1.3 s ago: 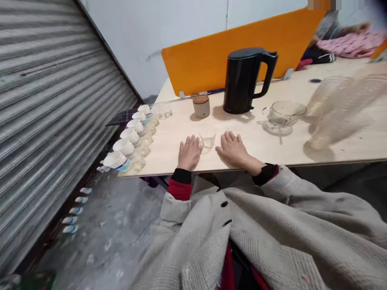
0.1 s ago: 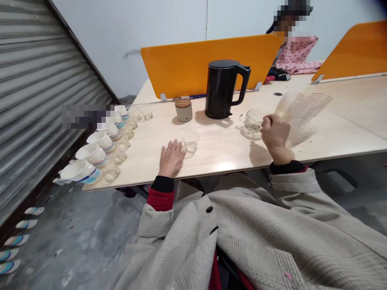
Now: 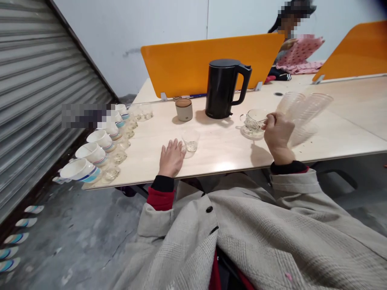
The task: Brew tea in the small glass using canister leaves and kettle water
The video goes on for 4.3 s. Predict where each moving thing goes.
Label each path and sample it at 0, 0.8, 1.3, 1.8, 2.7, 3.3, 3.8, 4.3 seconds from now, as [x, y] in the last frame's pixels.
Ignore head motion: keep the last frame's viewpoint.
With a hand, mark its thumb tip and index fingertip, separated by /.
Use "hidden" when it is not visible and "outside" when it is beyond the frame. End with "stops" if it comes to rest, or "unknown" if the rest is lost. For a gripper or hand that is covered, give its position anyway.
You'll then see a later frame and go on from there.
long gold spoon: [255, 126] [194, 140] [194, 139] [203, 129] [242, 124] [262, 121] stops

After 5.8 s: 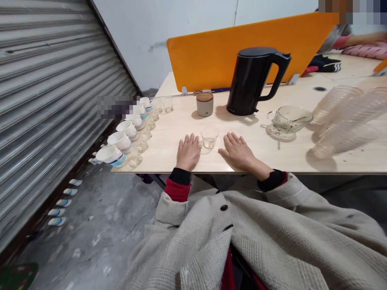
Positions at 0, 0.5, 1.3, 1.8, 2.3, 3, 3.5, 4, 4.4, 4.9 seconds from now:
small clear cup: [209, 139] [208, 139] [180, 113] [166, 114] [164, 114] [163, 111] stops
small clear cup: hidden hidden hidden hidden hidden hidden [336, 139] [338, 138] [345, 135] [224, 121]
left hand: [200, 145]/[198, 137] [200, 146]/[198, 138] [202, 153]/[198, 145] [203, 154]/[198, 148] [202, 154]/[198, 148] [200, 152]/[196, 145] stops
right hand: [219, 149]/[224, 137] [207, 144]/[215, 125] [178, 117]/[183, 110] [165, 116]/[169, 112] [164, 116]/[168, 112] [197, 137]/[196, 135] [356, 137]/[360, 131] [350, 134]/[347, 138] outside/[375, 126] [228, 123]/[227, 129]

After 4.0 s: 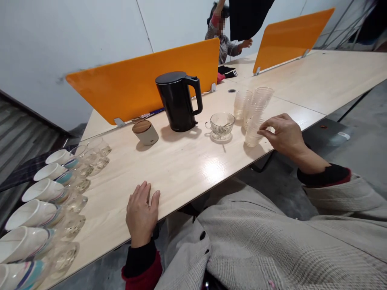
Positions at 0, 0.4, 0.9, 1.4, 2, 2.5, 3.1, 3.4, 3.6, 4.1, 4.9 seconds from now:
small clear cup: [255, 134] [256, 134] [166, 155] [154, 168] stops
grey ceramic tea canister: [146, 135] [146, 135] [146, 135] [146, 135] [146, 135] [146, 135] [146, 135] [146, 135] [146, 135] [148, 134] [169, 193]
round wooden lid: [141, 126] [141, 126] [141, 126] [141, 126] [141, 126] [141, 126] [141, 126] [141, 126] [141, 126] [142, 125] [163, 187]
left hand: [157, 191]/[153, 185] [157, 191]/[153, 185] [158, 192]/[154, 185] [159, 192]/[154, 184] [158, 192]/[154, 185] [158, 192]/[155, 184] [151, 192]/[148, 184] [143, 183]/[139, 175] [148, 183]/[141, 175] [150, 184]/[144, 176] [180, 200]/[153, 179]
right hand: [259, 129]/[259, 131] [270, 118]/[267, 123] [171, 156]/[173, 161] [157, 170]/[159, 174] [219, 136]/[219, 129] [222, 132]/[224, 129] [221, 126]/[231, 114] [198, 127]/[204, 111] [142, 133]/[142, 115] [136, 128]/[138, 118] [159, 203]/[151, 179]

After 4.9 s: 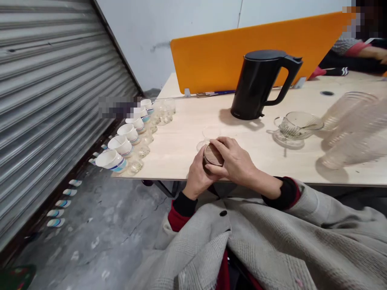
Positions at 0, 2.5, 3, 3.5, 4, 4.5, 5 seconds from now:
long gold spoon: [305, 127] [244, 153] [225, 156] [237, 156] [234, 156] [230, 157] [236, 142]
grey ceramic tea canister: [212, 164] [218, 164] [217, 164] [221, 165] [224, 167] [223, 166] [219, 161]
round wooden lid: [213, 155] [249, 150] stops
left hand: [223, 172]/[208, 144] [228, 177]/[207, 149] [229, 176]/[208, 148] [230, 178]/[210, 150] [231, 179]/[211, 151] [231, 178]/[212, 151] [229, 175]/[207, 148]
right hand: [207, 165]/[208, 143] [270, 155]/[262, 155] [234, 161]/[224, 161] [253, 158]/[243, 163] unknown

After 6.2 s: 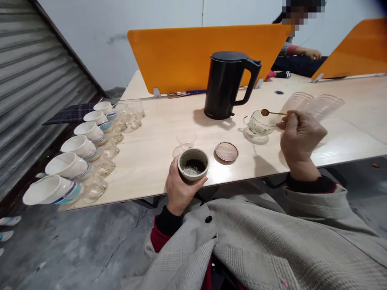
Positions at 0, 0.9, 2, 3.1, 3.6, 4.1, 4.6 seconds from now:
long gold spoon: [278, 114] [269, 126] stops
grey ceramic tea canister: [193, 167] [193, 168] [189, 174] [180, 173] [154, 130] [166, 116] [178, 111]
round wooden lid: [226, 151] [223, 153] [190, 167] [173, 167] [146, 119] [161, 107] [175, 104]
left hand: [204, 176]/[180, 155] [206, 177]/[181, 156] [203, 178]/[181, 155] [187, 178]/[160, 160] [161, 134]/[140, 121] [171, 117]/[157, 111] [183, 117]/[170, 106]
right hand: [291, 116]/[282, 113] [218, 162]/[216, 144] [182, 184]/[183, 156] [214, 167]/[207, 145] [217, 167]/[211, 154] [216, 169]/[210, 158] [216, 171]/[209, 159]

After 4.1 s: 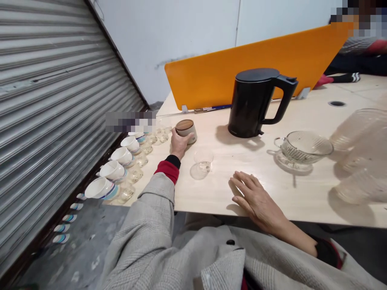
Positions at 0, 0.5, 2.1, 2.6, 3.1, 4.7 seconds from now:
grey ceramic tea canister: [187, 134] [199, 131] [202, 135] stops
round wooden lid: [184, 125] [197, 122] [202, 126] stops
black electric kettle: [251, 103] [251, 103] hidden [259, 147] [278, 175] [263, 171]
left hand: [193, 133]/[181, 127] [205, 133]/[193, 123] [171, 133]/[171, 129] [174, 140]/[174, 131] [248, 208]/[244, 168] [233, 197]/[241, 175]

